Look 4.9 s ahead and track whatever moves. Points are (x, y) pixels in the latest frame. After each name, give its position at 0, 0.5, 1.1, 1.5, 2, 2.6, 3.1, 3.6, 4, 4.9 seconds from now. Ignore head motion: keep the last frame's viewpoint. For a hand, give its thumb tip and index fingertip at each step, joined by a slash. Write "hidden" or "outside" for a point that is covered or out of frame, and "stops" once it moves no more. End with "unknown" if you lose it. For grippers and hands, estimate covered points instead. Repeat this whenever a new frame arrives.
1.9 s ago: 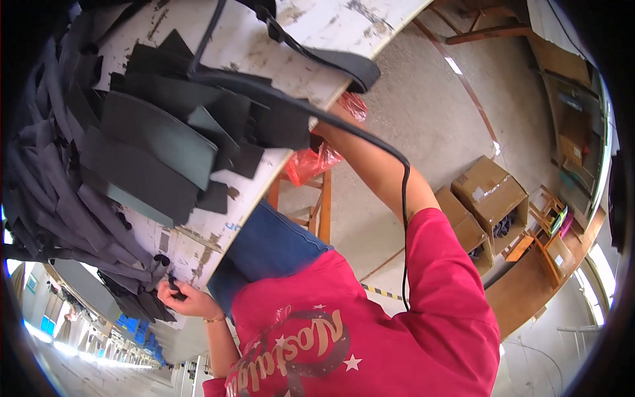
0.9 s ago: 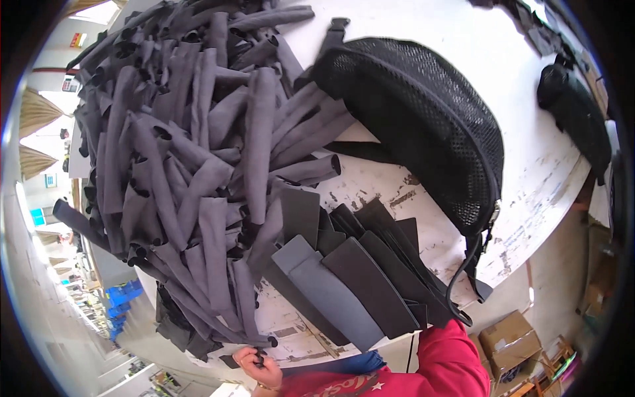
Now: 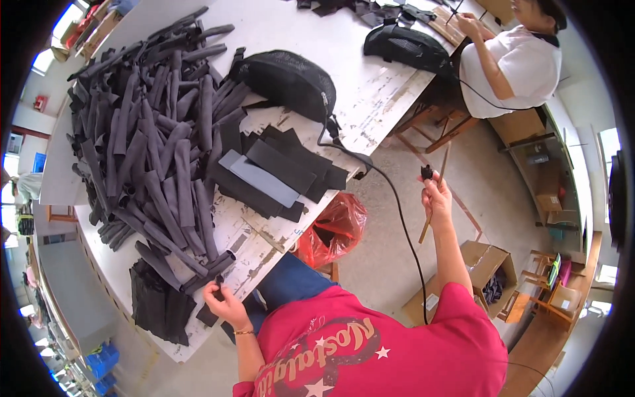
wooden turning stick: (435, 194) (295, 202) (179, 254) (167, 283) (154, 241) (153, 242) (150, 198) (162, 196) (147, 261) (61, 131)
dark gray fabric tube: (427, 173) (269, 230) (180, 290) (181, 304) (173, 283) (170, 286) (162, 254) (169, 251) (183, 303) (66, 169)
dark gray fabric tube: (216, 295) (204, 296) (203, 314) hidden hidden hidden hidden (224, 313) (206, 312) (155, 309)
left hand: (221, 289)/(216, 289) (219, 287)/(178, 262) (181, 293)/(179, 276) (184, 301)/(180, 288) (196, 306)/(196, 310) (183, 294)/(181, 283) (199, 298)/(200, 299) (250, 308)/(252, 308) (158, 292)/(160, 284) (148, 307)/(139, 293)
right hand: (428, 180)/(427, 174) (285, 232)/(284, 220) (198, 285)/(195, 278) (189, 293)/(186, 289) (140, 242)/(144, 244) (140, 243)/(147, 246) (131, 195)/(138, 200) (145, 196)/(148, 200) (146, 273)/(150, 272) (56, 151)/(70, 147)

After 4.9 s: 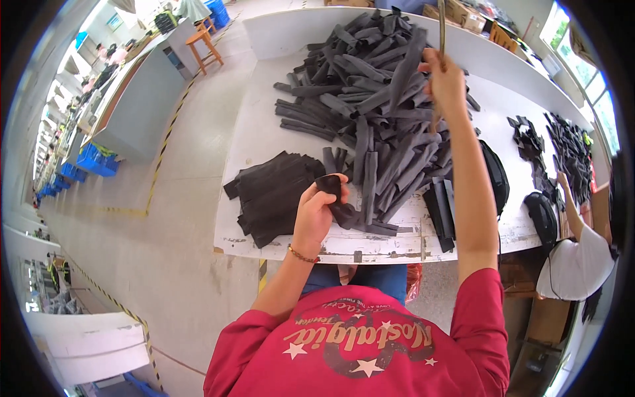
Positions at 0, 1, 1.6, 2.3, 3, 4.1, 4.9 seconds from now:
wooden turning stick: (442, 60) (400, 209) (383, 223) (339, 191) (365, 239) (352, 220) (349, 223)
dark gray fabric tube: (337, 201) (355, 205) (372, 218) (334, 192) (346, 210) (308, 176) (338, 206)
left hand: (333, 194)/(341, 179) (362, 212)/(363, 199) (364, 222)/(376, 213) (337, 184)/(348, 183) (339, 180)/(349, 185) (294, 151)/(304, 151) (329, 179)/(337, 178)
right hand: (428, 58)/(424, 67) (436, 216)/(428, 200) (390, 234)/(394, 223) (357, 222)/(361, 211) (369, 258)/(370, 263) (377, 254)/(380, 256) (354, 238)/(352, 230)

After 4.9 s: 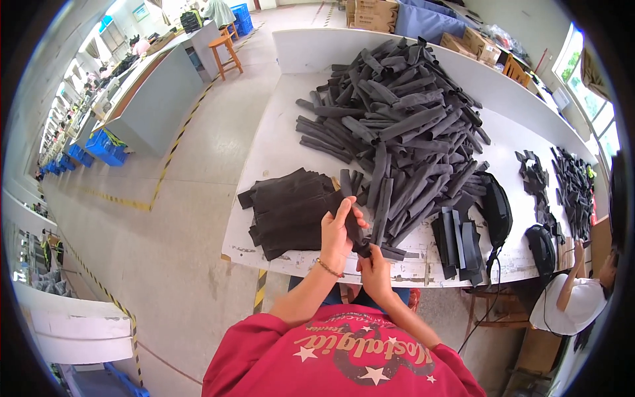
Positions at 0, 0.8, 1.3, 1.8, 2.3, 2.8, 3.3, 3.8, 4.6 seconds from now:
wooden turning stick: (361, 243) (357, 266) (391, 216) (431, 180) (443, 180) (455, 138) (375, 211) (372, 214) (336, 231)
dark gray fabric tube: (352, 226) (335, 212) (360, 239) (397, 226) (401, 230) (405, 202) hidden hidden hidden
dark gray fabric tube: hidden hidden hidden hidden hidden hidden (312, 207) (309, 212) (327, 218)
left hand: (348, 199)/(355, 200) (338, 199)/(348, 206) (322, 187)/(331, 191) (389, 244)/(391, 238) (365, 214)/(375, 221) (387, 254)/(388, 247) (315, 214)/(312, 210) (309, 214)/(306, 212) (324, 205)/(331, 204)
right hand: (364, 258)/(363, 251) (368, 284)/(365, 289) (379, 259)/(384, 251) (397, 220)/(406, 216) (410, 216)/(414, 214) (425, 173)/(428, 168) (402, 222)/(400, 215) (400, 222)/(396, 212) (343, 252)/(341, 248)

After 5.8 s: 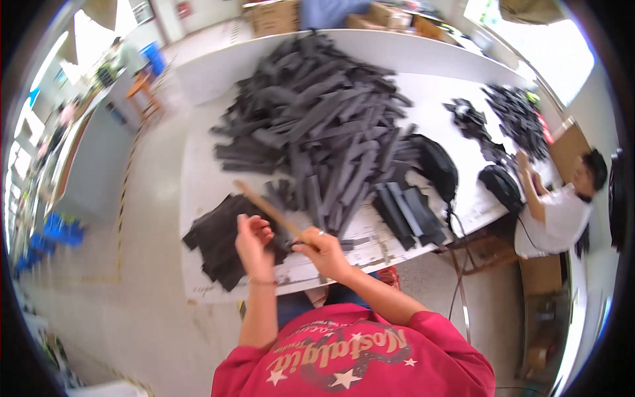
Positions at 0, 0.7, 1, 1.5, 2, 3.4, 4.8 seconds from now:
wooden turning stick: (281, 219) (390, 95) (297, 163) (293, 172) (349, 73) (293, 238) (313, 240)
dark gray fabric tube: (278, 241) (347, 176) (309, 245) (296, 253) (319, 177) hidden hidden
dark gray fabric tube: hidden hidden hidden hidden hidden (277, 237) (339, 262)
left hand: (249, 218)/(259, 216) (326, 262)/(330, 272) (305, 226)/(303, 224) (280, 219)/(292, 227) (325, 271)/(332, 274) (270, 245)/(261, 239) (215, 220)/(235, 214)
right hand: (297, 248)/(299, 243) (373, 140)/(365, 146) (308, 203)/(311, 209) (298, 220)/(300, 219) (333, 110)/(331, 108) (300, 247)/(291, 239) (336, 262)/(335, 266)

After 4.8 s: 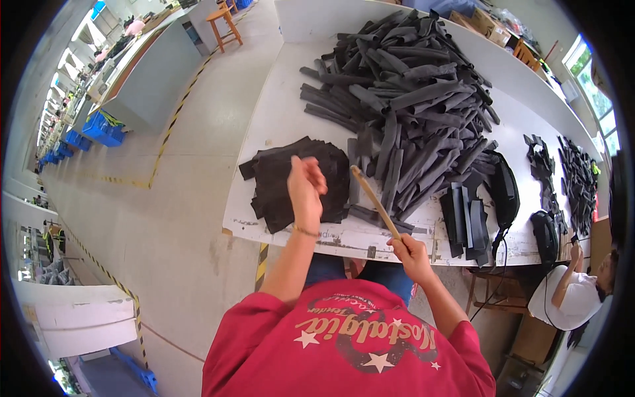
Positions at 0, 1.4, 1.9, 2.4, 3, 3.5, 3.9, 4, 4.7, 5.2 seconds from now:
wooden turning stick: (382, 213) (390, 168) (391, 167) (391, 171) (442, 93) (386, 196) (379, 194) (380, 193) (377, 198) (377, 198)
dark gray fabric tube: (397, 244) (376, 232) (378, 223) (374, 221) hidden hidden hidden hidden hidden hidden
left hand: (294, 156)/(317, 158) (384, 196)/(391, 194) (378, 199)/(378, 188) (356, 176)/(367, 183) (325, 190)/(323, 185) (312, 190)/(308, 184) (310, 189)/(306, 183) (308, 185)/(305, 180) (309, 189)/(307, 185) (309, 189)/(307, 186)
right hand: (395, 243)/(391, 247) (398, 211)/(396, 212) (382, 211)/(384, 209) (385, 209)/(384, 209) (450, 128)/(444, 124) (416, 211)/(416, 202) (409, 209)/(407, 200) (410, 209)/(408, 200) (409, 214)/(407, 204) (409, 215)/(407, 205)

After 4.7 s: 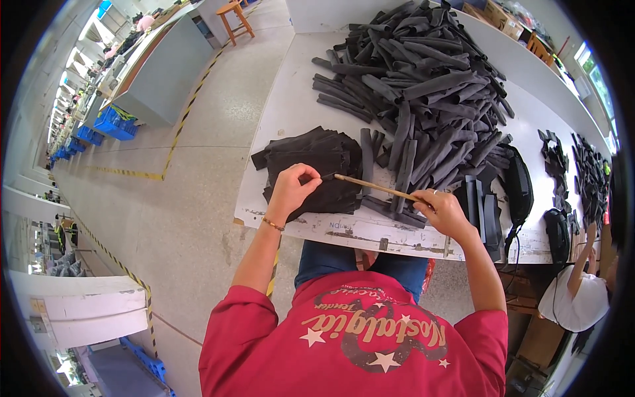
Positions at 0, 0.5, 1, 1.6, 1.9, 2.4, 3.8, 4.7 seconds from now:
wooden turning stick: (387, 190) (387, 190) (386, 195) (372, 205) (336, 200) (347, 208) (392, 262) (423, 219)
dark gray fabric tube: (319, 179) (320, 179) (315, 184) (366, 203) (329, 194) (339, 194) (410, 285) hidden
left hand: (318, 180)/(316, 177) (318, 181)/(316, 178) (319, 186)/(316, 183) (363, 207)/(361, 200) (322, 171)/(329, 168) (327, 165)/(335, 164) (275, 144)/(296, 150) (367, 261)/(369, 246)
right hand: (419, 206)/(417, 196) (419, 207)/(418, 197) (417, 211)/(416, 202) (379, 213)/(373, 200) (363, 223)/(358, 217) (363, 234)/(358, 234) (414, 294)/(414, 295) (421, 248)/(419, 249)

